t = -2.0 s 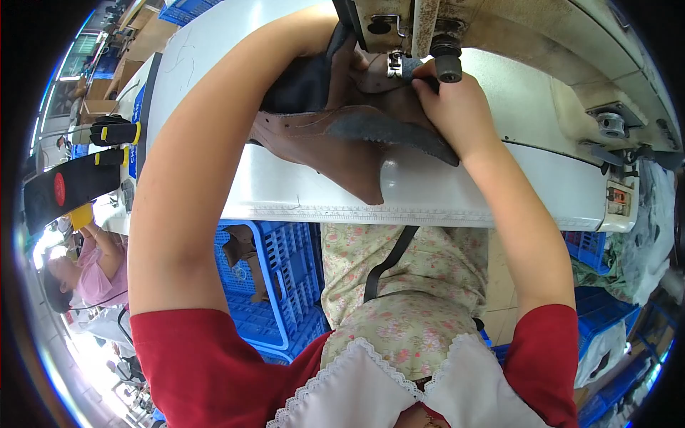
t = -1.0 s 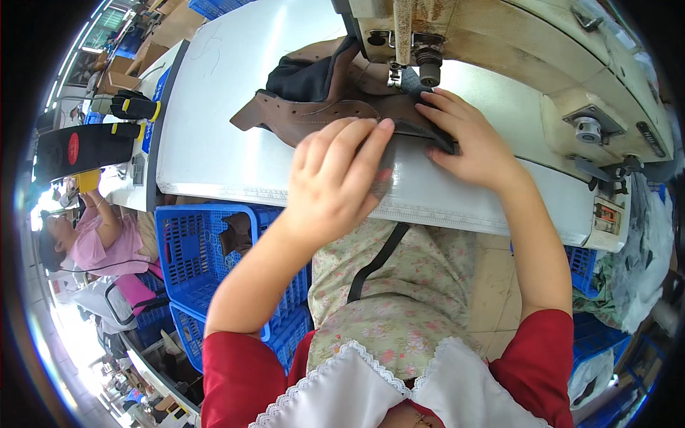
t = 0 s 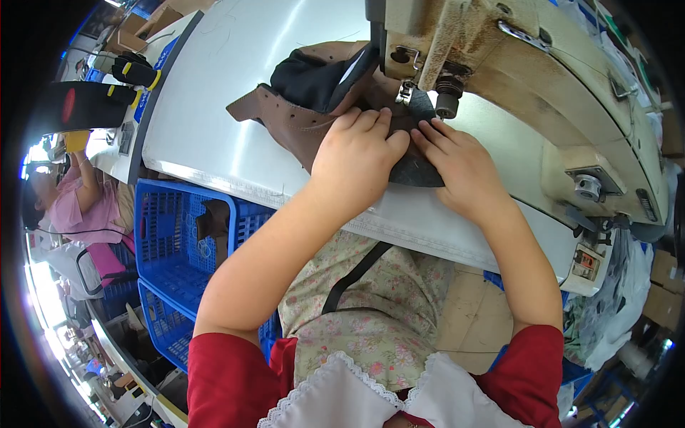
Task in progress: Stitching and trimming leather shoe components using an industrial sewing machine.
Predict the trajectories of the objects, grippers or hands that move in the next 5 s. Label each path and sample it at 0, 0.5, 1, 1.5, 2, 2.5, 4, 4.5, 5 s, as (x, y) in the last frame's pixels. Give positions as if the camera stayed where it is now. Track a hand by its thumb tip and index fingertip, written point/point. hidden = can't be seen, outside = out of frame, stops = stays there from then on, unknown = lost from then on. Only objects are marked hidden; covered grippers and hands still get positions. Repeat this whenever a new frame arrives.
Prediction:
brown leather shoe upper with black lining: (326, 102) (325, 100) (326, 85) (326, 72) (329, 68) (332, 56) (334, 49) (336, 71) (332, 79)
left hand: (385, 151)/(390, 135) (377, 150)/(389, 134) (367, 137)/(384, 123) (360, 132)/(382, 119) (359, 129)/(385, 113) (361, 117)/(381, 105) (354, 111)/(374, 100) (347, 150)/(387, 126) (376, 142)/(395, 117)
right hand: (437, 176)/(417, 131) (436, 178)/(416, 133) (421, 171)/(409, 126) (411, 166)/(407, 122) (410, 162)/(405, 121) (401, 155)/(402, 112) (380, 150)/(392, 114) (576, 227)/(586, 211) (634, 228)/(634, 223)

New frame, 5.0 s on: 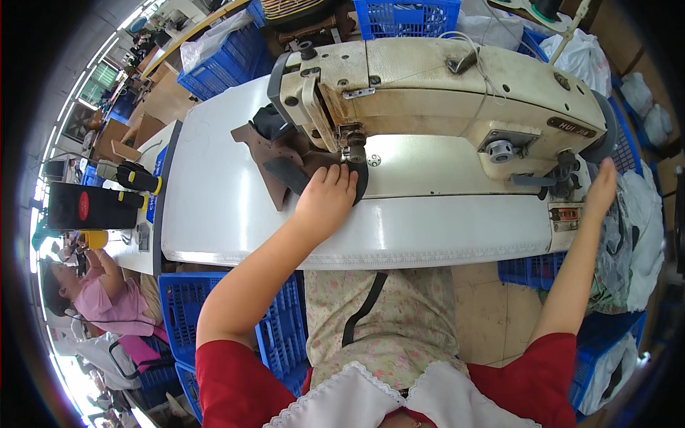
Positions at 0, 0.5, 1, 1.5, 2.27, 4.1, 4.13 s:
brown leather shoe upper with black lining: (294, 158) (288, 160) (289, 166) (281, 155) (263, 161) (242, 172) (243, 172)
small thread snips: (566, 214) (566, 214) (567, 212) (340, 203) (335, 205) (307, 179) (305, 179)
left hand: (342, 195)/(350, 171) (337, 191)/(348, 168) (337, 192)/(347, 168) (341, 192)/(342, 170) (294, 214)/(298, 196) (264, 205)/(262, 189) (259, 197)/(255, 187)
right hand: (602, 157)/(602, 153) (615, 139)/(608, 142) (570, 218)/(571, 213) (327, 211)/(340, 163) (328, 217)/(336, 194) (311, 188)/(319, 178) (311, 188)/(319, 179)

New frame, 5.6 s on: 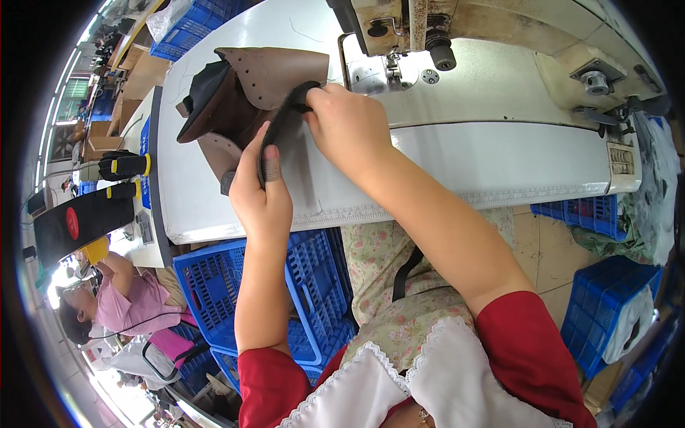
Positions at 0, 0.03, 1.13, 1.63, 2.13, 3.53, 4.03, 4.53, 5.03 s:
brown leather shoe upper with black lining: (252, 109) (249, 110) (243, 108) (245, 109) (245, 109) (201, 117) (221, 112) (218, 146) (241, 181)
small thread snips: (303, 108) (300, 110) (368, 102) (364, 99) hidden hidden hidden (608, 157) (620, 159)
left hand: (269, 146)/(262, 137) (268, 147)/(261, 138) (256, 163)/(252, 148) (258, 164)/(252, 144) (259, 165)/(255, 144) (147, 149)/(157, 131) (175, 141)/(180, 136) (173, 189)/(179, 174) (222, 245)/(213, 189)
right hand: (309, 117)/(314, 110) (309, 119)/(313, 110) (339, 98)/(348, 98) (331, 95)/(342, 99) (329, 95)/(340, 101) (321, 164)/(315, 153) (423, 259)/(402, 248) (602, 174)/(609, 142) (291, 255)/(247, 205)

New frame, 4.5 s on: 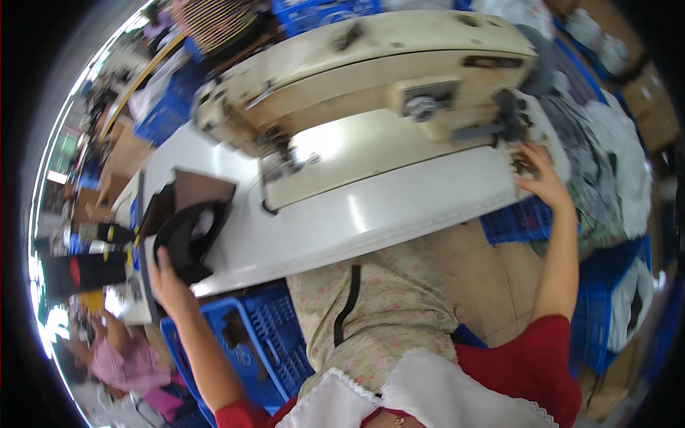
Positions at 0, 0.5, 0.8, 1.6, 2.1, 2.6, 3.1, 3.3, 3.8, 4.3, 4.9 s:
brown leather shoe upper with black lining: (187, 223) (196, 244) (212, 295) (281, 270) (262, 238) (251, 235) (239, 200) (237, 202) (239, 212) (235, 212) (226, 202)
left hand: (159, 249)/(163, 241) (185, 279)/(182, 249) (198, 325)/(125, 260) (275, 204)/(261, 196) (273, 175)/(265, 166) (236, 154)/(231, 163) (264, 267)/(256, 219) (255, 247)/(255, 216) (256, 249)/(254, 222) (264, 253)/(257, 226) (260, 237)/(259, 211)
right hand: (519, 183)/(520, 149) (233, 295)/(201, 258) (222, 291)/(213, 276) (300, 234)/(294, 222) (297, 219)/(301, 208) (316, 254)/(290, 210) (304, 238)/(286, 198) (302, 238)/(285, 199) (296, 250)/(280, 213) (302, 241)/(286, 214) (299, 234)/(288, 219)

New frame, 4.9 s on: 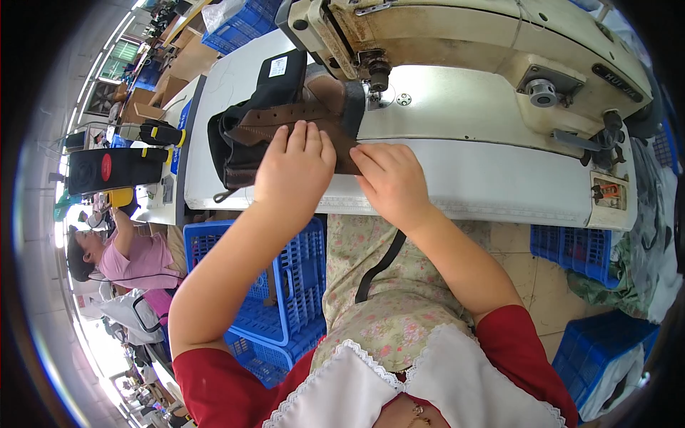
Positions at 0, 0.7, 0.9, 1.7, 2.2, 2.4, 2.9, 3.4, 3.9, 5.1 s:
brown leather shoe upper with black lining: (289, 118) (303, 127) (309, 126) (327, 137) (332, 135) stops
left hand: (317, 164)/(324, 137) (332, 173)/(335, 149) (340, 172)/(341, 147) (368, 175)/(369, 154) (374, 170)/(372, 147) stops
right hand: (361, 173)/(354, 154) (371, 142)/(357, 125) (368, 139)/(365, 122) (396, 125)/(395, 114) (397, 120)/(395, 108) (397, 119)/(394, 107) (397, 121)/(393, 108) (398, 119)/(395, 109) (419, 117)/(395, 107) (414, 122)/(393, 113)

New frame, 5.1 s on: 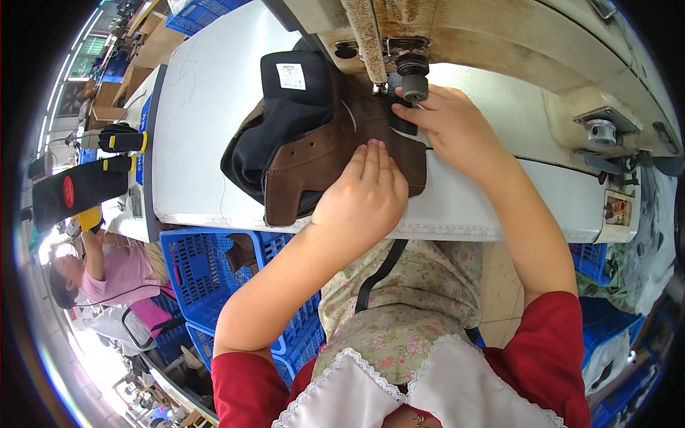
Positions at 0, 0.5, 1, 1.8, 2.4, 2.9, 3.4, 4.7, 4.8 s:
brown leather shoe upper with black lining: (321, 134) (322, 124) (317, 115) (316, 115) (311, 103) (309, 88) (309, 86) (312, 65) (313, 63)
left hand: (384, 190)/(383, 164) (387, 180)/(385, 153) (381, 171)/(381, 147) (379, 167)/(377, 142) (368, 151)/(370, 128) (361, 143)/(365, 123) (358, 145)/(377, 119) (340, 121)/(364, 99) (340, 119)/(363, 98)
right hand: (424, 122)/(399, 109) (428, 112)/(401, 101) (429, 104)/(397, 91) (426, 102)/(399, 98) (424, 95)/(399, 92) (431, 92)/(395, 86) (430, 97)/(407, 96) (431, 99)/(393, 90) (432, 99)/(394, 90)

